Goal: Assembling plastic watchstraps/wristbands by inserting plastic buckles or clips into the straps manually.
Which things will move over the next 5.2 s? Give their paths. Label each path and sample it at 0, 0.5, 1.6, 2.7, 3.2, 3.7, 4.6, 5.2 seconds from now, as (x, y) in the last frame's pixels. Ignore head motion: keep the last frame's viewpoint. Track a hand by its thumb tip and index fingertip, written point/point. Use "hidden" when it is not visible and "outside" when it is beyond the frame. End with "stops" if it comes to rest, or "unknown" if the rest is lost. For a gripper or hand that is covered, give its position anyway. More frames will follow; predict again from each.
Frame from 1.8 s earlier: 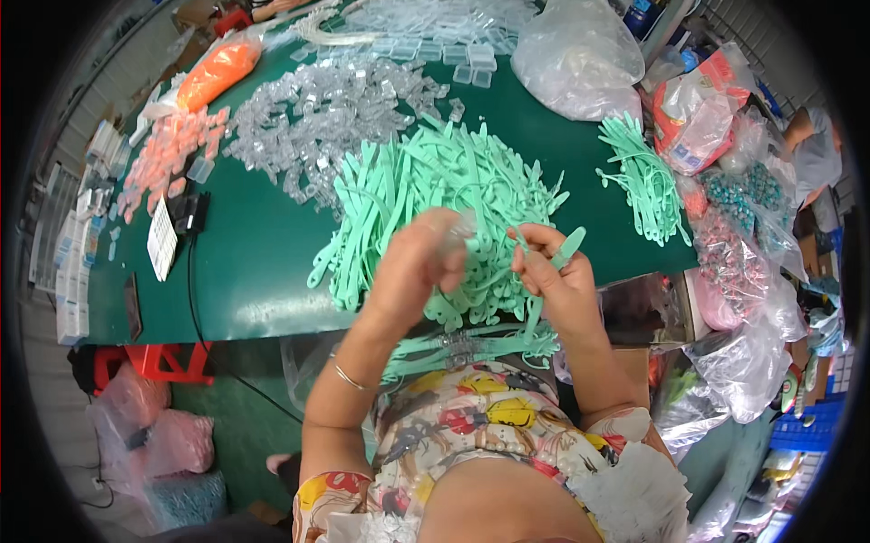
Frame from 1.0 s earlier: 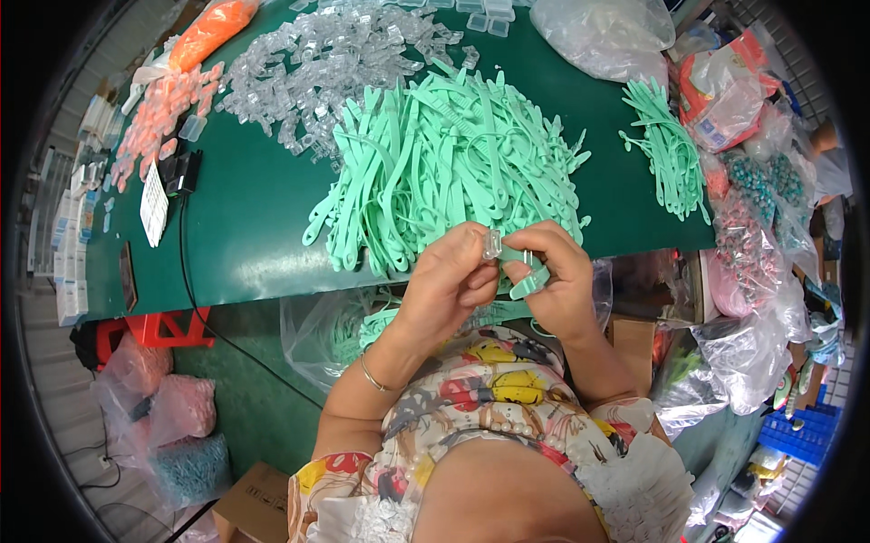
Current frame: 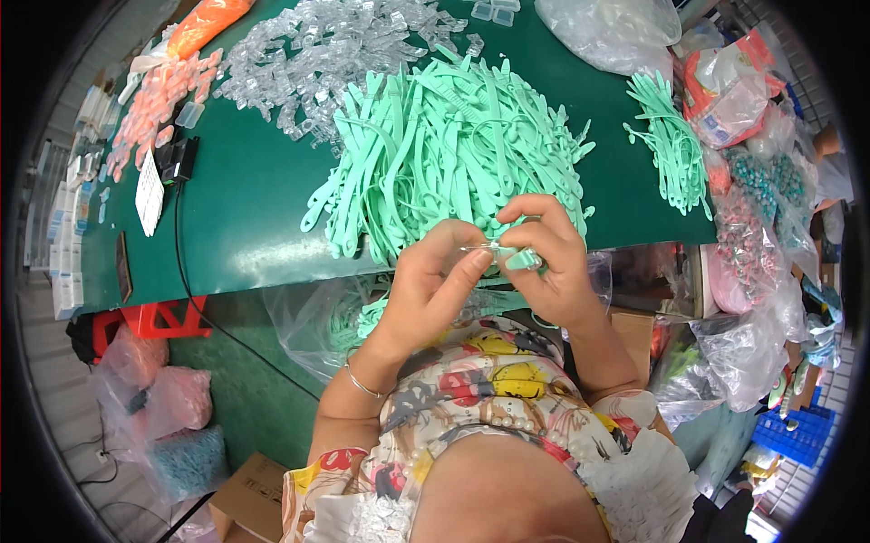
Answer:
long mint green strap: (519, 259) (501, 258) (498, 273) (510, 291) (514, 275) (508, 294) hidden hidden
mint green buckle strap: hidden (541, 244) (539, 305) (529, 281) (558, 267) hidden hidden (502, 280)
clear plastic watch case: (487, 250) (479, 260) hidden hidden (470, 274) (477, 256) (487, 279) (491, 282)
left hand: (479, 253)/(481, 252) (476, 250)/(486, 247) (484, 281)/(476, 276) (496, 287)/(498, 302) (473, 277)/(486, 277) (483, 281)/(474, 273) (471, 276)/(476, 299) (484, 284)/(488, 289)
right hand: (508, 255)/(509, 250) (501, 268)/(502, 252) (502, 268)/(503, 256) (494, 302)/(503, 274) (501, 297)/(512, 263) (484, 296)/(485, 274) (507, 272)/(494, 285) (504, 277)/(497, 277)

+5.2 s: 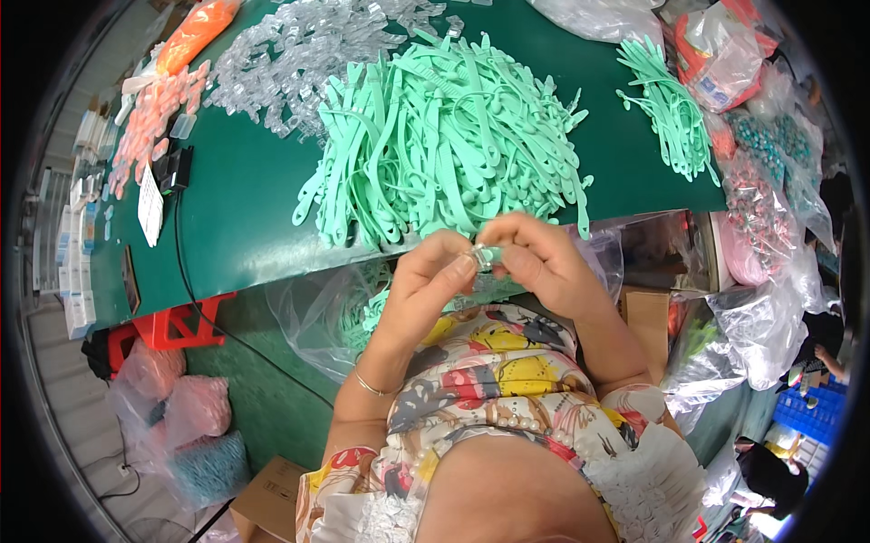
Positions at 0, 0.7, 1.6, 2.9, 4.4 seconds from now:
mint green buckle strap: (492, 255) (487, 265) (467, 272) (506, 273) hidden
clear plastic watch case: (480, 258) (460, 277) hidden hidden hidden
left hand: (472, 261)/(479, 266) (451, 267)/(463, 264) (475, 281)/(465, 261) (473, 275)/(481, 294) (402, 321)/(402, 293)
right hand: (493, 251)/(487, 253) (479, 276)/(480, 250) (492, 270)/(499, 268) (495, 292)/(493, 261) (658, 111)/(663, 103)

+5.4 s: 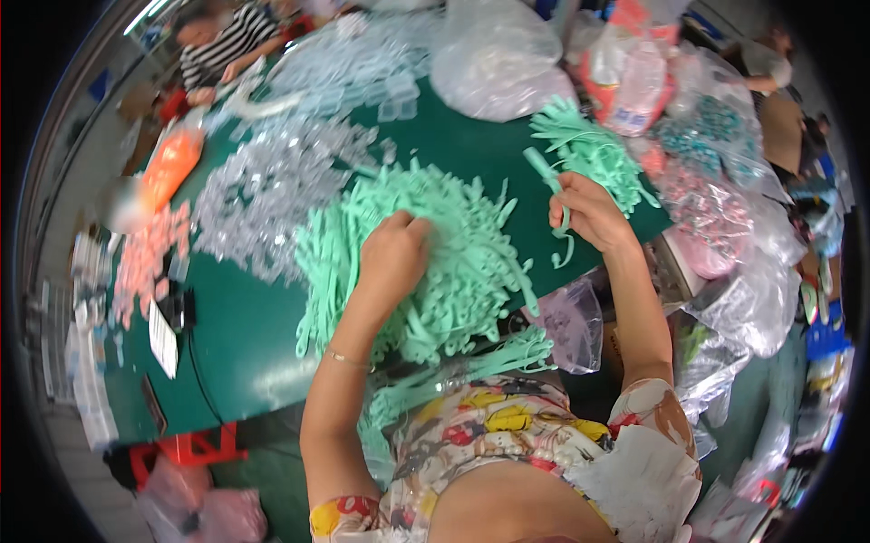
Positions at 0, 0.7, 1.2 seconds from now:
mint green buckle strap: (557, 197) (518, 159) (480, 127)
left hand: (422, 240)/(425, 231) (422, 267)/(424, 258) (412, 213)/(410, 195)
right hand: (559, 193)/(552, 186) (401, 209)/(427, 206) (453, 133)/(439, 145)

